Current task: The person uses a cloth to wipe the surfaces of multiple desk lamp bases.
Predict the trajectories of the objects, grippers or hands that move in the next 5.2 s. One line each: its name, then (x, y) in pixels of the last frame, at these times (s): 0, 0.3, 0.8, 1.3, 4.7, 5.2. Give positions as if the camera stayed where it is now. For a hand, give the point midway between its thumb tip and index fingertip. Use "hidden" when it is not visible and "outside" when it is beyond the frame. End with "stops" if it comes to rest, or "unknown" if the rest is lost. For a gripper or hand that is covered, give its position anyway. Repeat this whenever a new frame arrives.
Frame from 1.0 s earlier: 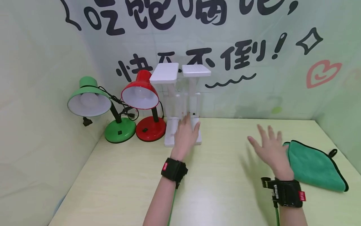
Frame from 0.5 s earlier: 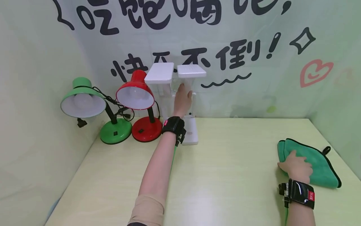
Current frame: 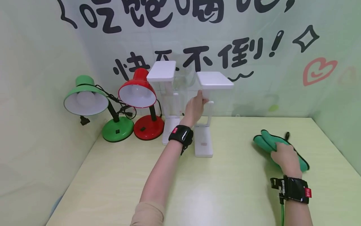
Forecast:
green cloth with black trim: (279, 149) (224, 142) (224, 147) (224, 151) (225, 158) (226, 161)
white folding desk lamp: (206, 110) (216, 114) stops
left hand: (203, 99) (211, 103) stops
right hand: (268, 150) (218, 140) (208, 149) (208, 152) stops

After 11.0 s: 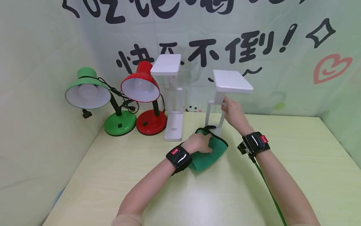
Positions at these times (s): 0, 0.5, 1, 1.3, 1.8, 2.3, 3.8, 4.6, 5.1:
green cloth with black trim: (208, 151) (207, 153) (206, 152) (206, 142) (205, 146) (206, 153) (203, 159) (202, 155) (205, 152)
left hand: (207, 141) (207, 144) (208, 144) (207, 136) (206, 139) (207, 144) (212, 152) (211, 154) (210, 147)

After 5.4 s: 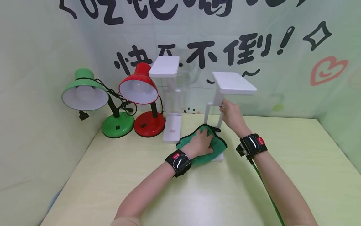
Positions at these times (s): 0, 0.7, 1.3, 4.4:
green cloth with black trim: (203, 146) (203, 151) (204, 155) (204, 151)
white folding desk lamp: (217, 113) (217, 113) (217, 113) (299, 115)
white folding desk lamp: (171, 98) (171, 98) (171, 98) (185, 107)
right hand: (217, 106) (216, 107) (217, 106) (208, 147)

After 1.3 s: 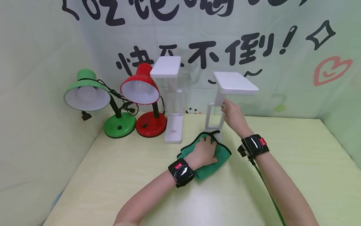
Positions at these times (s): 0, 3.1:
white folding desk lamp: (218, 113) (302, 115)
white folding desk lamp: (173, 98) (187, 108)
left hand: (211, 147) (183, 102)
right hand: (218, 106) (209, 147)

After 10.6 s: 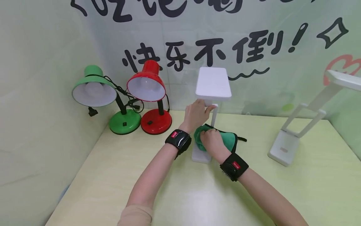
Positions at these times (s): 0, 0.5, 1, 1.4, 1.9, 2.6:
green cloth with black trim: hidden hidden (216, 162) (215, 165) (195, 143) (194, 144)
left hand: (208, 105) (206, 103) (223, 154) (219, 158) (198, 133) (196, 137)

